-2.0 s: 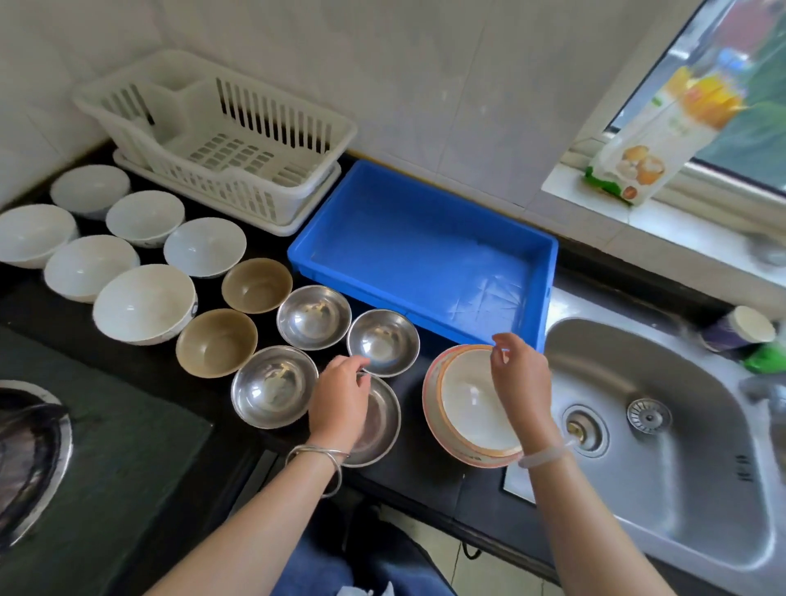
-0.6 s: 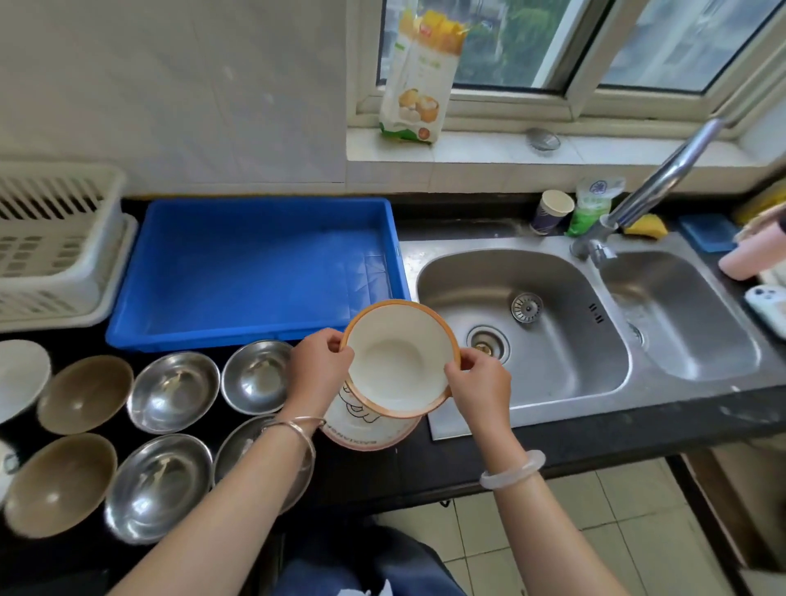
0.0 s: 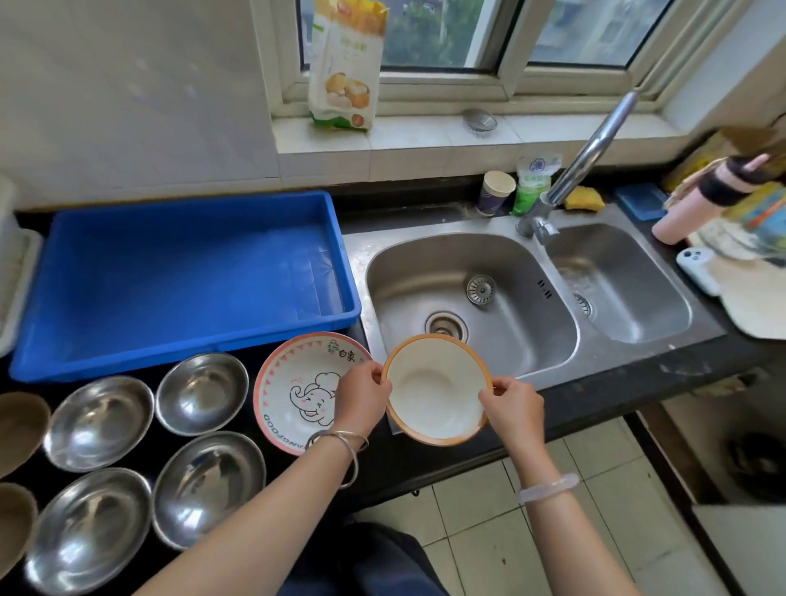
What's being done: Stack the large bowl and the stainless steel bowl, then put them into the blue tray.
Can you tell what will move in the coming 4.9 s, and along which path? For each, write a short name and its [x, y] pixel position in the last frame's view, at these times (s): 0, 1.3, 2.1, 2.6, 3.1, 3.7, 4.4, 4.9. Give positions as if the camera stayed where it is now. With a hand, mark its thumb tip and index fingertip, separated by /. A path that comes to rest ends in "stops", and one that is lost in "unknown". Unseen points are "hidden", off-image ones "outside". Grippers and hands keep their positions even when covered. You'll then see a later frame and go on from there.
large elephant-print bowl with pink rim: [314, 393] [318, 394] [280, 354] [177, 279] [149, 285] [140, 278] [121, 257] [114, 254]
left hand: [387, 375]/[391, 374] [271, 403]/[261, 374] [214, 352]/[211, 346] [108, 302]/[126, 298] [91, 303]/[109, 298] [112, 317]/[118, 314] [87, 289]/[96, 287] [103, 292]/[102, 295]
right hand: [484, 392]/[477, 389] [360, 352]/[364, 348] [331, 317]/[323, 313] [247, 271]/[241, 265] [209, 282]/[204, 281] [183, 285]/[184, 285] [162, 268]/[172, 268] [163, 261]/[164, 266]

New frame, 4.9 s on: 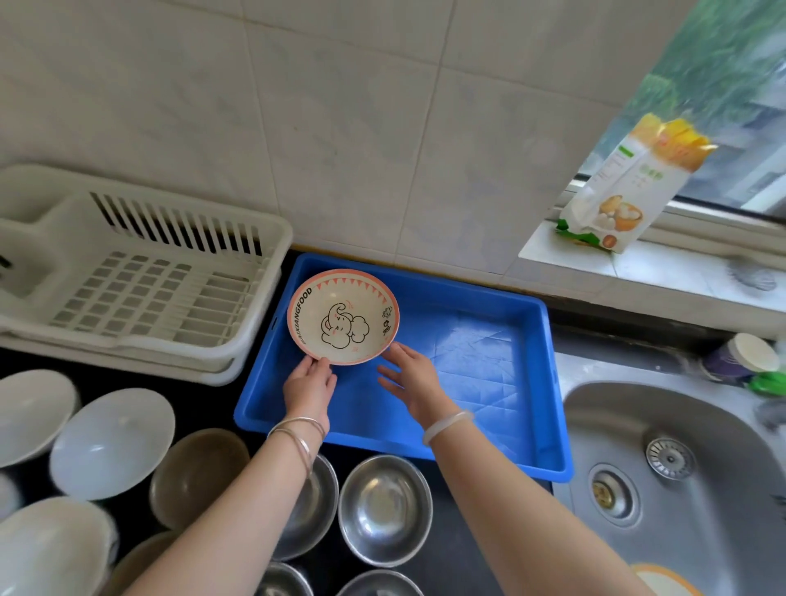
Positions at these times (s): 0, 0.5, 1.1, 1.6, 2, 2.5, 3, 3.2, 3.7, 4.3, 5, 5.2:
white bowl with orange rim: [664, 584] [664, 584] outside [611, 558] [496, 441] [368, 326] [345, 310] stops
stainless steel bowl: [379, 585] [379, 585] [379, 585] [379, 585] [379, 585] [379, 585] [379, 585] [379, 585] [379, 585] [379, 585] outside outside
left hand: [327, 357]/[317, 350] [498, 475]/[492, 458] outside/[607, 582] [568, 531]/[569, 518] [442, 441]/[443, 430] [318, 338]/[315, 319] [303, 323]/[302, 306] [302, 322]/[304, 305] [304, 321]/[300, 306] [336, 514]/[331, 491] [335, 588]/[346, 568] [335, 581]/[347, 573]
right hand: [387, 344]/[380, 343] [571, 474]/[556, 461] outside [690, 579]/[675, 552] [561, 446]/[551, 431] [425, 325]/[408, 319] [390, 308]/[383, 300] [391, 306]/[385, 300] [394, 302]/[388, 298] [432, 420]/[418, 419] [427, 505]/[421, 512] [440, 510]/[431, 516]

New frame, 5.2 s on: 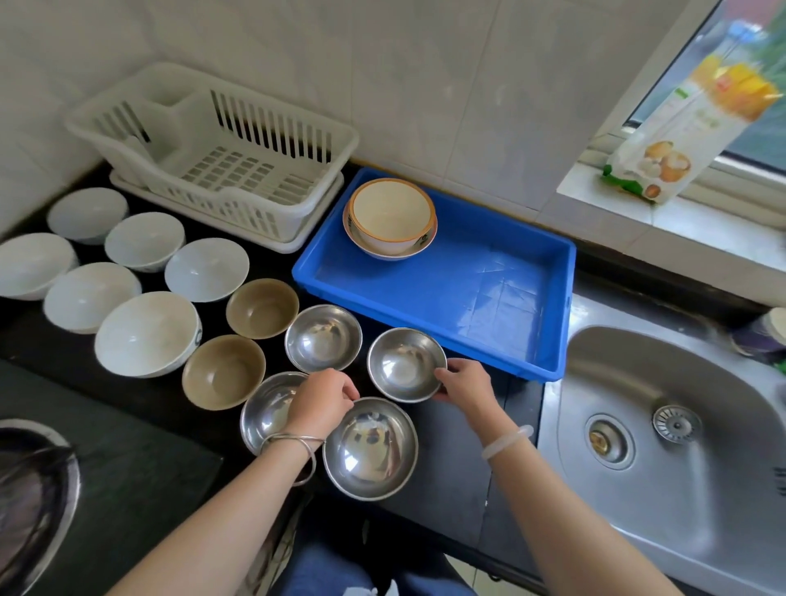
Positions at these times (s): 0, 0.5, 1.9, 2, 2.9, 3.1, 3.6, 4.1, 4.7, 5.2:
stainless steel bowl: [407, 365] [418, 374] [423, 346] [434, 322] [468, 269] [470, 264] [475, 253] [472, 238] stops
stainless steel bowl: [370, 447] [398, 408] [419, 356] [429, 332] [465, 276] [467, 271] [471, 259] [470, 242] stops
left hand: [347, 397]/[357, 396] [366, 378]/[367, 374] [384, 331]/[393, 317] [396, 307]/[404, 295] [440, 260]/[444, 253] [440, 262]/[444, 261] [447, 260]/[447, 258] [448, 245]/[449, 245] [440, 259]/[432, 256] [349, 334]/[348, 318]
right hand: [439, 375]/[430, 376] [455, 375]/[446, 378] [453, 342]/[443, 346] [470, 319]/[457, 323] [495, 273]/[488, 276] [498, 273]/[486, 274] [500, 265]/[493, 262] [495, 251]/[490, 251] [503, 261]/[492, 263] [394, 329]/[383, 335]

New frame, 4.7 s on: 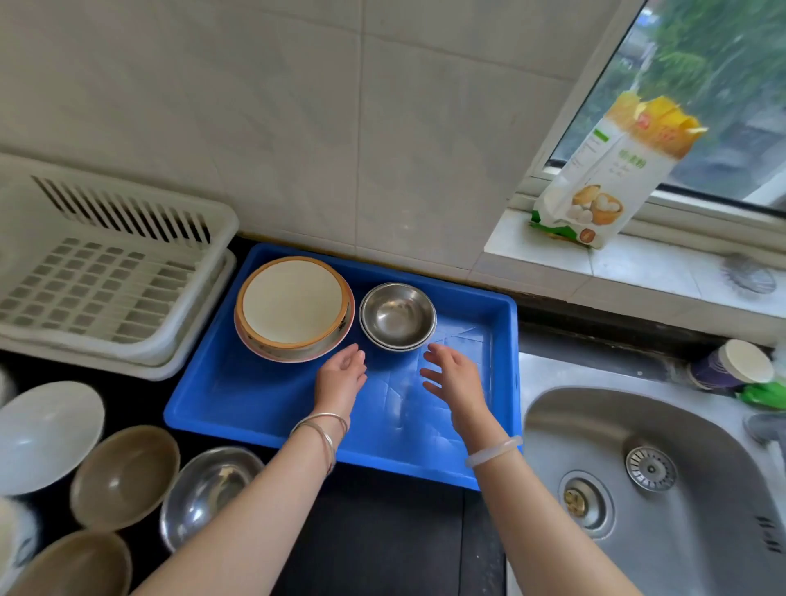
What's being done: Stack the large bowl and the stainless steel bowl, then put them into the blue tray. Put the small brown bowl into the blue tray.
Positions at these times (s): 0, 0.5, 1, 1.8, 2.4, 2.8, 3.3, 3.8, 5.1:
stainless steel bowl: [212, 499] [212, 499] [221, 498] [222, 595] [230, 591] [236, 567] [337, 394] [405, 312] [398, 309]
stainless steel bowl: outside outside outside outside outside [230, 583] [335, 402] [404, 316] [397, 313]
left hand: [361, 355]/[354, 346] [239, 513]/[238, 485] outside outside outside [179, 589]/[193, 561] [290, 400]/[293, 387] [369, 318]/[378, 318] [370, 342]/[358, 327]
right hand: [435, 347]/[425, 347] [304, 482]/[294, 488] [262, 495]/[262, 480] [278, 552]/[267, 565] [277, 558]/[282, 556] [279, 546]/[281, 523] [380, 388]/[373, 378] [439, 311]/[436, 308] [436, 318]/[436, 310]

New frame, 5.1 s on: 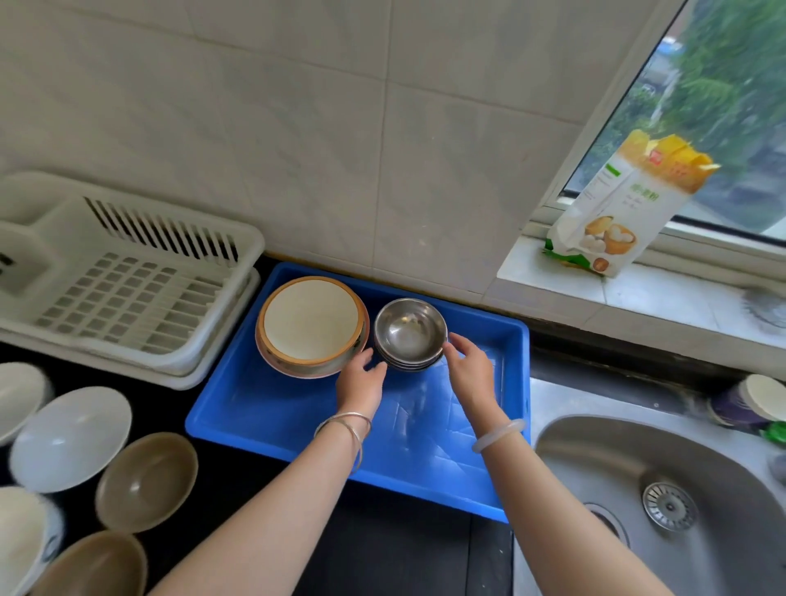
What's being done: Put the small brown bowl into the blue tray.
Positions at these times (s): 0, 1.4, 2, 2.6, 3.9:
small brown bowl: [146, 482] [143, 487] outside [99, 588] [469, 389]
small brown bowl: [92, 569] [104, 584] [104, 589] [112, 585] [467, 393]
left hand: [382, 362]/[371, 347] outside outside outside [443, 401]/[452, 393]
right hand: [447, 341]/[448, 333] [186, 484]/[176, 478] [124, 562]/[121, 557] [140, 562]/[142, 542] [488, 420]/[489, 407]

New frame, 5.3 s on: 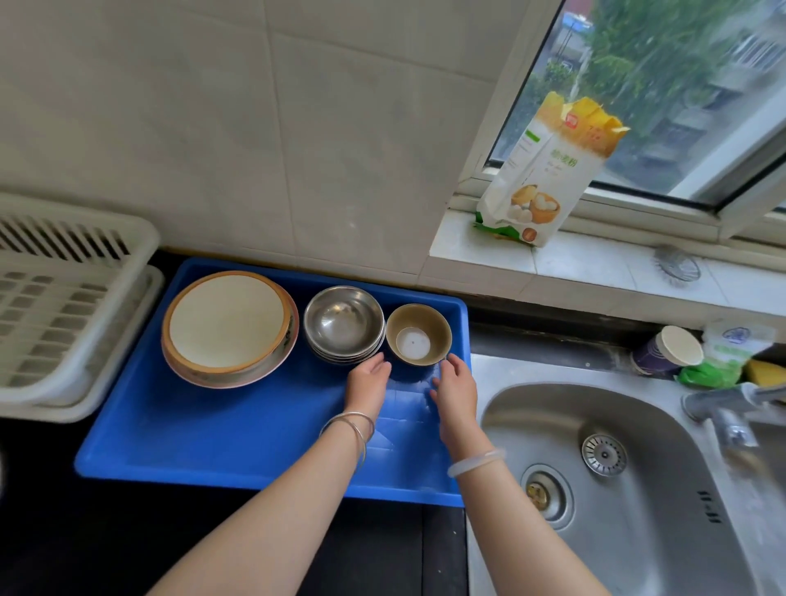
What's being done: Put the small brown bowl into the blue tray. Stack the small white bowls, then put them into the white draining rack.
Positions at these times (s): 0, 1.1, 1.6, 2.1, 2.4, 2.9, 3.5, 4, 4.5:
left hand: [388, 366]/[383, 356] outside outside outside outside outside outside outside outside
right hand: [445, 361]/[441, 354] outside/[4, 504] outside outside outside outside outside outside outside

